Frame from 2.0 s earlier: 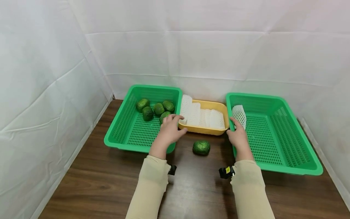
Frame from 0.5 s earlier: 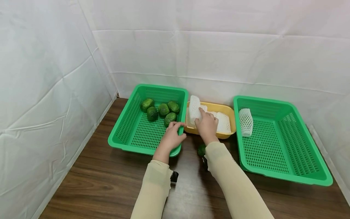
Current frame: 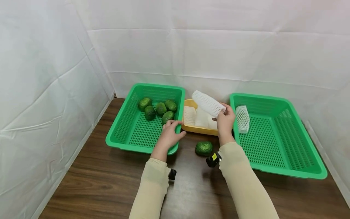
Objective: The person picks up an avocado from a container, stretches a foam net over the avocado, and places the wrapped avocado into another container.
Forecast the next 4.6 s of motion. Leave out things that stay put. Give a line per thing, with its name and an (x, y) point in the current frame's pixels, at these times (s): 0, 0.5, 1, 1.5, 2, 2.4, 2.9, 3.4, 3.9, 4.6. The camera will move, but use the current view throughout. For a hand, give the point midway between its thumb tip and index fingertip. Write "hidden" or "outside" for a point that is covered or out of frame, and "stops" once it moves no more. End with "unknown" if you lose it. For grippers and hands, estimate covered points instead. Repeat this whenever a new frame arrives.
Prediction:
green avocado: (204, 148) (204, 148) (204, 148) (204, 148) (204, 148) (203, 148) (202, 145) (215, 122) (214, 111) (210, 113)
white foam net: (208, 103) (197, 119) (195, 125) (196, 125) (189, 118) (190, 122) (191, 123) (189, 121) stops
left hand: (186, 127) (189, 122) (190, 126) (190, 124) (185, 119) stops
right hand: (219, 107) (204, 117) (203, 122) (204, 120) (202, 124) (199, 144) (200, 143) (214, 118) (219, 108) (214, 109)

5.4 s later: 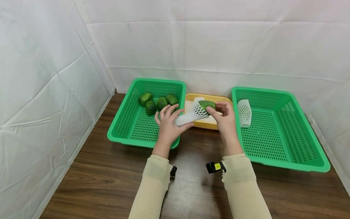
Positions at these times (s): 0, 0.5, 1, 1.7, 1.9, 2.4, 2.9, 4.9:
green avocado: (205, 108) (199, 112) (195, 113) (190, 115) (188, 116) (186, 118) (183, 118) (266, 109)
white foam net: (192, 114) (189, 117) (188, 116) (187, 116) (187, 117) (186, 119) (184, 117) (265, 111)
right hand: (211, 106) (205, 110) (202, 112) (199, 111) (198, 112) (195, 115) (194, 113) (269, 109)

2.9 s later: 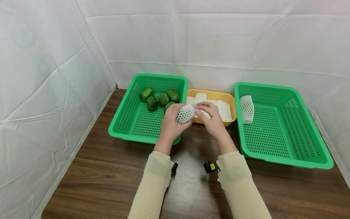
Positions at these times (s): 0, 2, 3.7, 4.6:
green avocado: (185, 114) (268, 106) (261, 108) (261, 108)
white foam net: (186, 114) (268, 107) (261, 110) (261, 110)
right hand: (196, 110) (272, 105) (266, 89) unknown

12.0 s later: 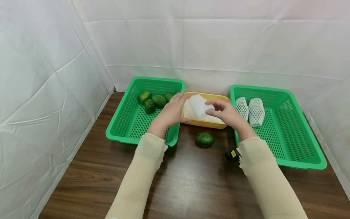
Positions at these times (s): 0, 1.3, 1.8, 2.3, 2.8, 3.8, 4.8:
green avocado: (205, 140) (205, 140) (204, 139) (201, 138) (222, 94) (206, 98) (198, 107)
white foam net: (201, 106) (200, 107) (200, 106) (201, 113) (199, 114) (198, 116) (196, 114)
left hand: (192, 109) (205, 109) (203, 108) (203, 114) (203, 117) (202, 116) (201, 113)
right hand: (207, 107) (209, 107) (203, 132) (199, 135) (220, 92) (210, 94) (205, 100)

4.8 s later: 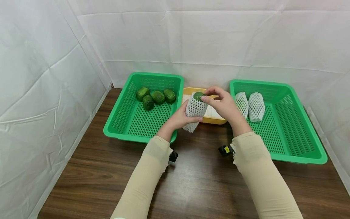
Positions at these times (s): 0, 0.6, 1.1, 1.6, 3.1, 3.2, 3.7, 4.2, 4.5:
green avocado: (197, 103) (195, 106) (194, 108) (191, 106) (285, 82) (284, 89) (278, 102) (270, 105) (270, 105)
white foam net: (195, 111) (193, 111) (193, 111) (191, 110) (284, 85) (283, 92) (277, 104) (270, 107) (270, 108)
left hand: (201, 109) (198, 108) (198, 107) (194, 101) (193, 101) (193, 101) stops
right hand: (204, 96) (202, 99) (200, 103) (203, 94) (282, 84) (282, 89) (279, 101) (269, 107) (269, 108)

